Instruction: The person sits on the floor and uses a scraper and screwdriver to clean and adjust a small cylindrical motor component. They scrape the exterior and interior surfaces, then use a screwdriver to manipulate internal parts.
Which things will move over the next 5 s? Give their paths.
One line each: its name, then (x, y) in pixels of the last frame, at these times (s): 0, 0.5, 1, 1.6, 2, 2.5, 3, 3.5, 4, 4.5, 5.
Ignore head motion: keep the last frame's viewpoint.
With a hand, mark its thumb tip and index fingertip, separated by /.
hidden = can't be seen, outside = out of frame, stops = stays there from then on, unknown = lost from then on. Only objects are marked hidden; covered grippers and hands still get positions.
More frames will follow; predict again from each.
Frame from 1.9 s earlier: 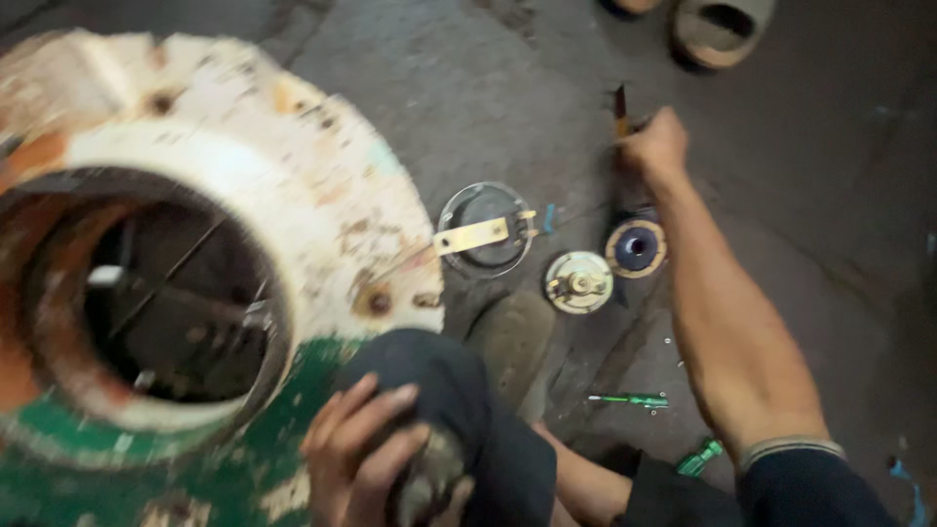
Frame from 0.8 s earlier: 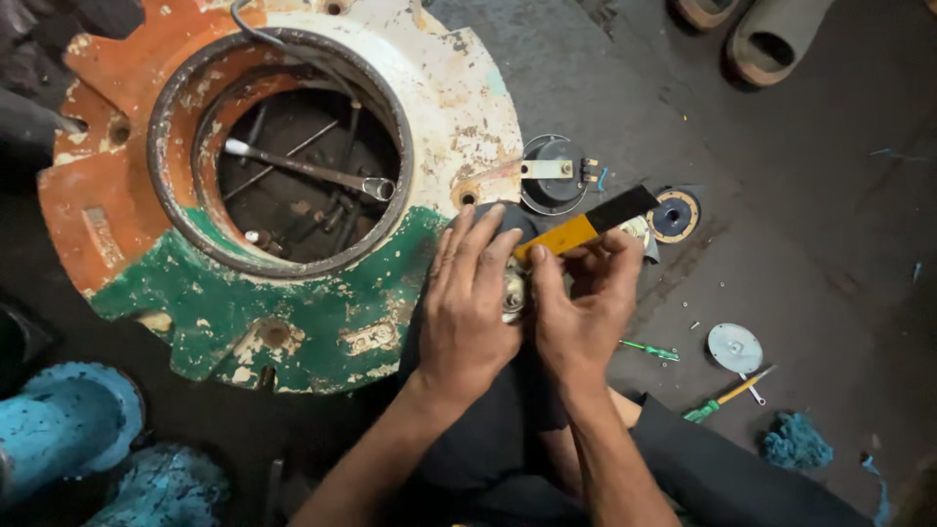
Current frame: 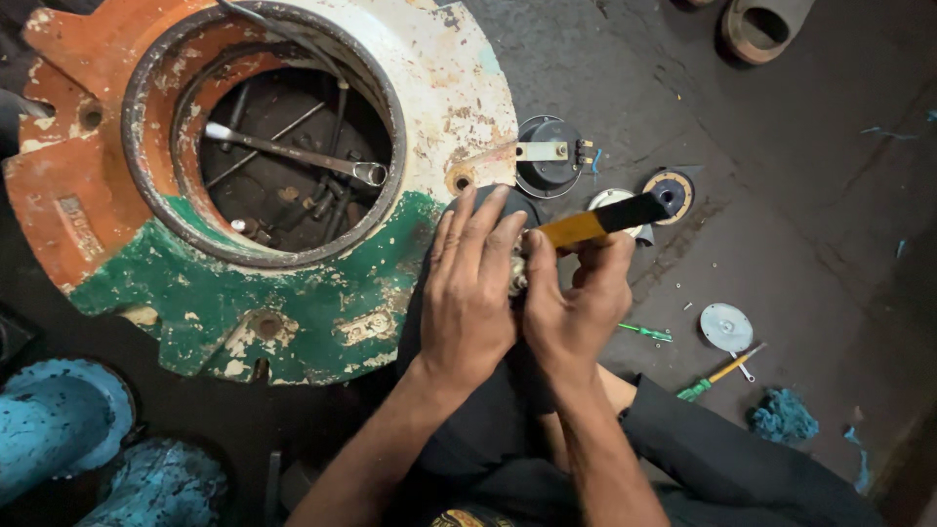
round metal motor component: (517, 266) (520, 268) (520, 266) (520, 266) (511, 277) (496, 274) (498, 277) (506, 286) (512, 286) stops
yellow and black scraper blade: (597, 221) (599, 243) (612, 255) (626, 258) (652, 280) (628, 301) (613, 304) (574, 324) (593, 312) (594, 313) (578, 319)
left hand: (507, 258)/(515, 211) (513, 257)/(519, 210) (514, 256)/(513, 206) (541, 274)/(518, 205) (520, 315)/(562, 250) (469, 310)/(522, 279) (534, 326)/(520, 265) (522, 308)/(531, 259) (522, 308)/(538, 251) stops
right hand: (538, 235)/(577, 225) (549, 236)/(580, 225) (557, 241)/(572, 226) (575, 248)/(588, 239) (612, 280)/(616, 265) (586, 293)/(589, 281) (559, 297)/(571, 286) (544, 301)/(539, 295) stops

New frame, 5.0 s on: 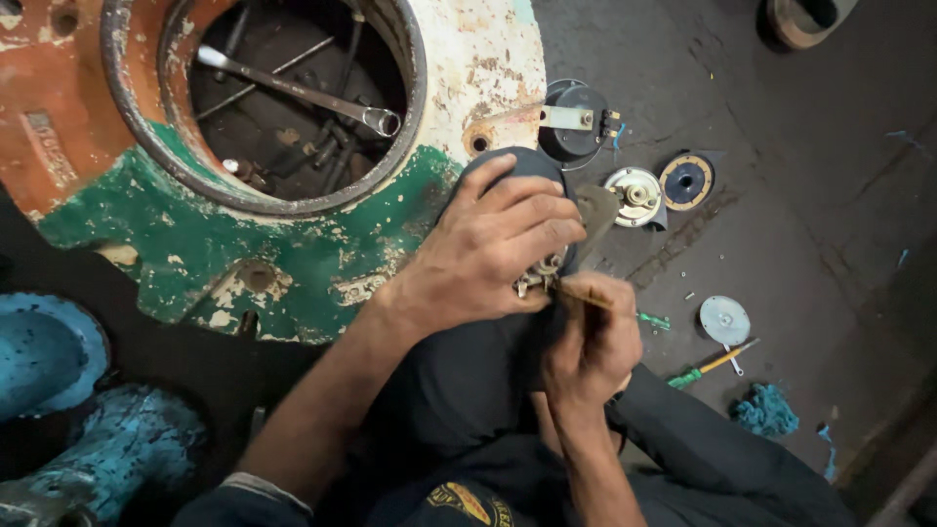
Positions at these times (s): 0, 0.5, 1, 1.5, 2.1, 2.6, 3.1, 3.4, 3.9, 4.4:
round metal motor component: (542, 265) (543, 259) (546, 251) stops
yellow and black scraper blade: (603, 305) (615, 305) (608, 297) (641, 286) (632, 269) (629, 239) (628, 239) (624, 241) (628, 256) (629, 248)
left hand: (548, 288)/(578, 232) (547, 291)/(578, 227) (551, 282)/(579, 222) (567, 274)/(586, 218) (561, 268)/(587, 218) (563, 281)/(586, 222) (566, 290)/(588, 226) stops
right hand: (572, 282)/(569, 280) (571, 283)/(569, 280) (569, 276)/(573, 272) (585, 271)/(589, 265) (578, 269)/(583, 260) (574, 271)/(580, 247) (573, 266)/(574, 250) (569, 273)/(574, 253) (571, 276)/(575, 265) (574, 271)/(576, 264)

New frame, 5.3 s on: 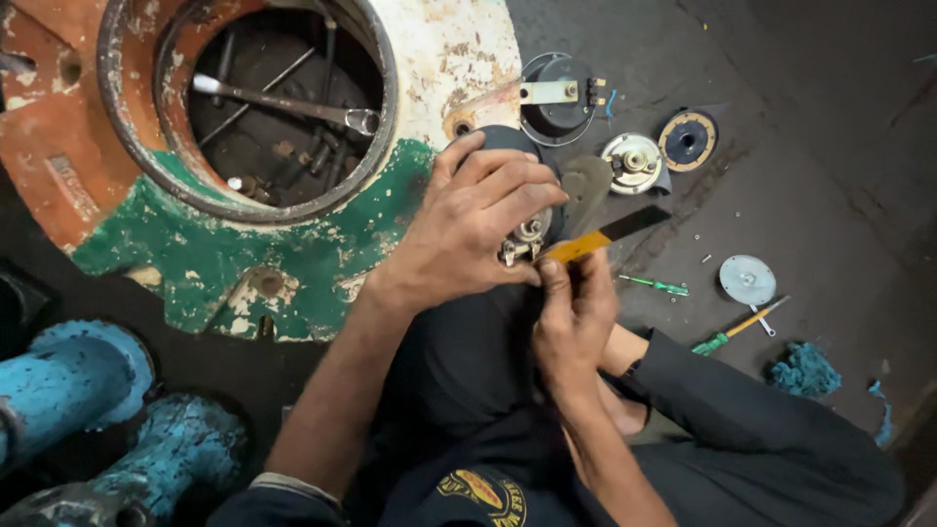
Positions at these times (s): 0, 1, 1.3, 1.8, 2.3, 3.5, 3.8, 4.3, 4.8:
round metal motor component: (526, 227) (530, 227) (529, 225) (528, 225) (529, 227) (532, 223) (532, 223) (504, 231) (520, 240)
yellow and black scraper blade: (602, 236) (612, 233) (613, 225) (610, 227) (611, 239) (635, 265) (662, 270) (616, 286) (564, 254)
left hand: (539, 272)/(558, 192) (546, 258)/(562, 198) (544, 258)/(558, 196) (540, 262)/(557, 194) (543, 263)/(556, 196) (542, 282)/(570, 188) (529, 284)/(569, 187) (551, 272)/(517, 199) (550, 255)/(531, 187)
right hand: (553, 255)/(554, 245) (558, 250)/(562, 241) (558, 249)/(564, 244) (558, 248)/(565, 242) (558, 248)/(562, 243) (573, 271)/(578, 260) (599, 281)/(602, 264) (610, 301)/(587, 290) (557, 268)/(581, 219)

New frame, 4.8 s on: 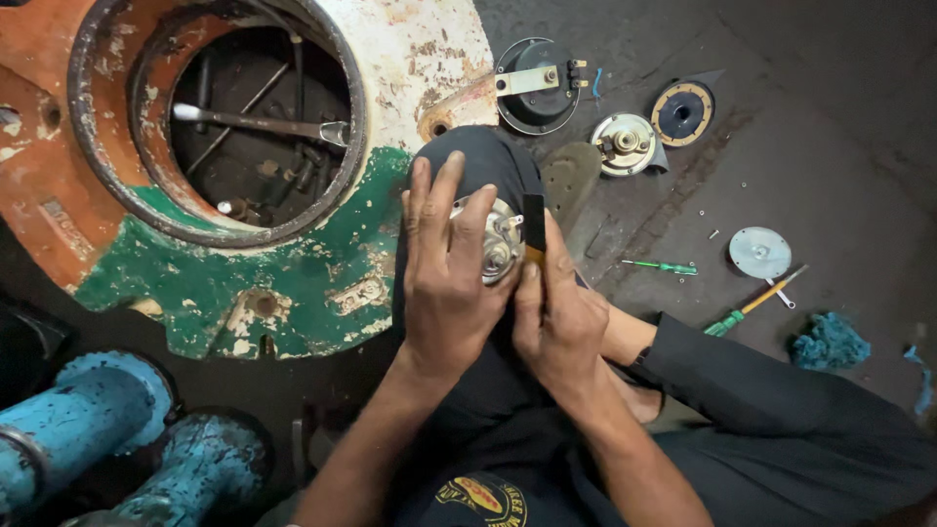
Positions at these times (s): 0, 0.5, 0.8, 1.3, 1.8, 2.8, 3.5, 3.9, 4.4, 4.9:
yellow and black scraper blade: (534, 249) (529, 252) (532, 251) (532, 242) (525, 236) (551, 266) (600, 359) (557, 272) (551, 248) (552, 260)
left hand: (523, 250)/(488, 185) (522, 243)/(489, 184) (525, 236)/(489, 186) (526, 232)/(492, 184) (523, 228)/(488, 183) (528, 235)/(493, 185) (528, 235)/(494, 188) (538, 239)/(493, 185) (529, 238)/(494, 184) (526, 241)/(497, 186)
right hand: (531, 264)/(547, 212) (528, 265)/(542, 216) (528, 265)/(541, 213) (528, 264)/(538, 214) (525, 266)/(540, 216) (556, 286)/(567, 235) (628, 333)/(608, 321) (551, 276)/(574, 226) (554, 251)/(566, 210) (555, 268)/(594, 247)

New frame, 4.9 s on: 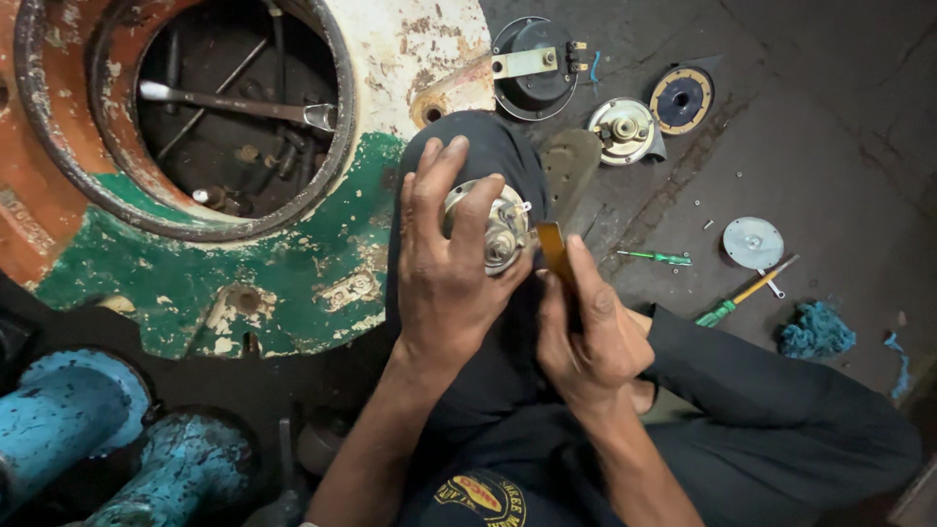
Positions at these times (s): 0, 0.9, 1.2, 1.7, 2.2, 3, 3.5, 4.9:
yellow and black scraper blade: (556, 259) (530, 223) (532, 229) (534, 228) (529, 213) (535, 207) (542, 209) (538, 227)
left hand: (526, 238)/(498, 180) (535, 228)/(487, 176) (529, 233)/(492, 178) (534, 216)/(488, 169) (532, 218)/(489, 167) (524, 223)/(494, 167) stops
right hand: (558, 267)/(603, 247) (528, 248)/(555, 202) (529, 252)/(552, 205) (529, 249)/(554, 204) (531, 240)/(556, 191) (539, 233)/(556, 181) (540, 232)/(557, 182) (537, 239)/(559, 192)

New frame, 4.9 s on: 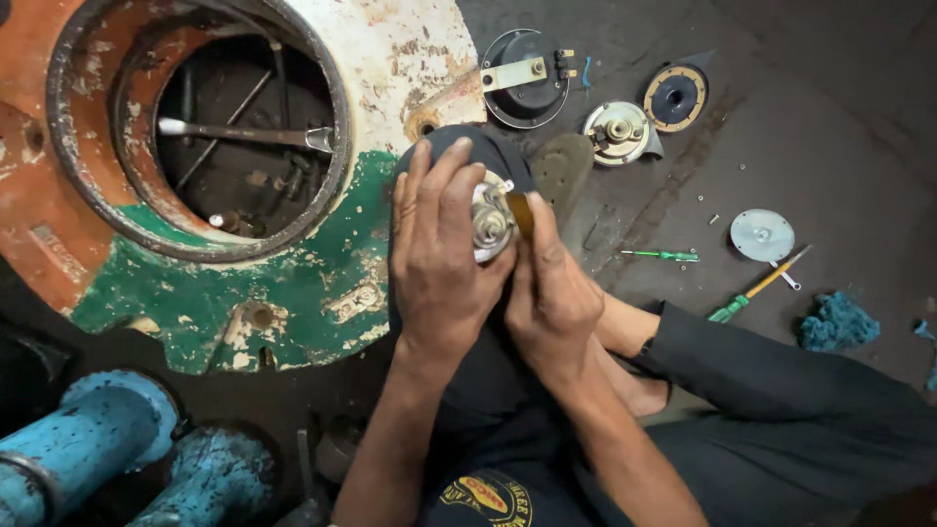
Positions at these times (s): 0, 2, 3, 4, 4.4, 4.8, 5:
round metal motor component: (485, 217) (494, 255) (466, 243) stops
yellow and black scraper blade: (521, 218) (554, 302) (526, 262) (509, 245) (505, 239) (541, 190) (569, 208)
left hand: (509, 219)/(476, 163) (527, 292)/(498, 183) (508, 258)/(451, 196) (511, 245)/(450, 191) (514, 240)/(447, 189) (515, 239)/(447, 199) (516, 240)/(447, 198)
right hand: (523, 231)/(537, 182) (562, 276)/(532, 287) (513, 268)/(538, 239) (501, 251)/(518, 238) (499, 248)/(514, 238) (525, 213)/(563, 203) (556, 223)/(588, 208)

